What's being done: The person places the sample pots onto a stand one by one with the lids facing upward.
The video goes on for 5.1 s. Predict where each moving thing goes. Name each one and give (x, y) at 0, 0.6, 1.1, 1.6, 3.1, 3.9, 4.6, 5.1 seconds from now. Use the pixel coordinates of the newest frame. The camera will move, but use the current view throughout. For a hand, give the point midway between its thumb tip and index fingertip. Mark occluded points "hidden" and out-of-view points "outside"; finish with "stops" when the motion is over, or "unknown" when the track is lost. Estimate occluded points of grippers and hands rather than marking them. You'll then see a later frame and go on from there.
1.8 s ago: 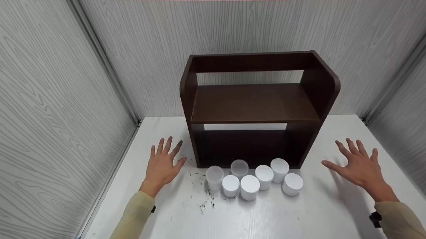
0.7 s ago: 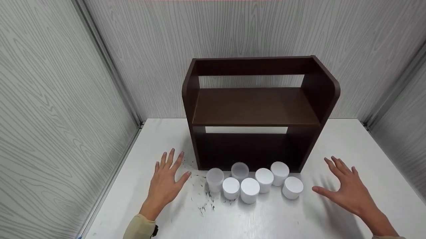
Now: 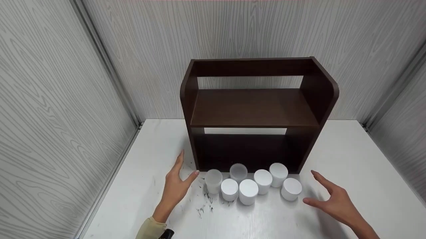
white lidded sample pot: (291, 189) (291, 189) (291, 189) (291, 189) (291, 189) (293, 189) (295, 179) (285, 164)
left hand: (188, 157) (188, 146) (190, 139) (192, 135) (195, 132) stops
right hand: (304, 180) (297, 183) (292, 182) (290, 182) (289, 182) (291, 182) (293, 173) (284, 158)

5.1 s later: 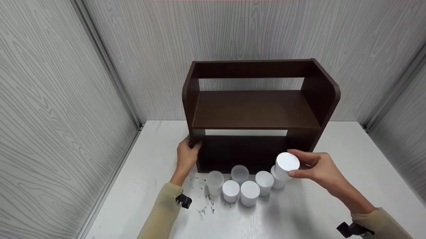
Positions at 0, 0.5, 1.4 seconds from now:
white lidded sample pot: (287, 165) (279, 141) (251, 107)
right hand: (285, 160) (277, 135) (248, 99)

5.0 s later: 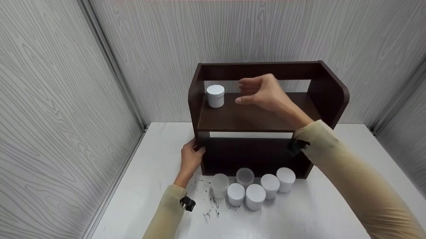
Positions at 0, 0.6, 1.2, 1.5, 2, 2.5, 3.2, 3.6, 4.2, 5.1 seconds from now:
right hand: (234, 88) (269, 124) (288, 161) (292, 168) (293, 172) (288, 172) (284, 172) (285, 174) stops

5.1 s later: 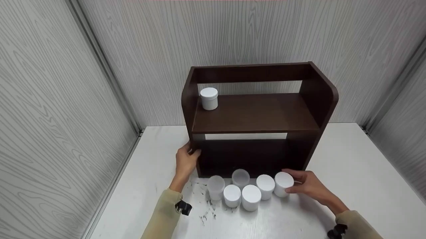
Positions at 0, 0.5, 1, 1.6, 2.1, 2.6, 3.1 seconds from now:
white lidded sample pot: (284, 184) (287, 184) (291, 181) (283, 177) (274, 168) (265, 152) (253, 130)
right hand: (281, 176) (286, 176) (290, 173) (281, 169) (272, 160) (263, 143) (251, 120)

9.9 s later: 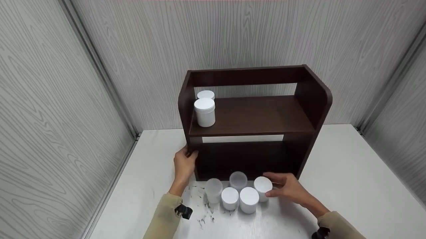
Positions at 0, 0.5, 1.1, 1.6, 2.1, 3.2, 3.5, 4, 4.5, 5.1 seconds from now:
white lidded sample pot: (263, 189) (263, 189) (264, 189) (264, 189) (265, 189) (266, 182) (265, 180) (263, 173) (260, 163) (255, 145)
right hand: (262, 180) (260, 181) (262, 182) (261, 182) (262, 181) (264, 174) (263, 172) (260, 165) (257, 154) (254, 136)

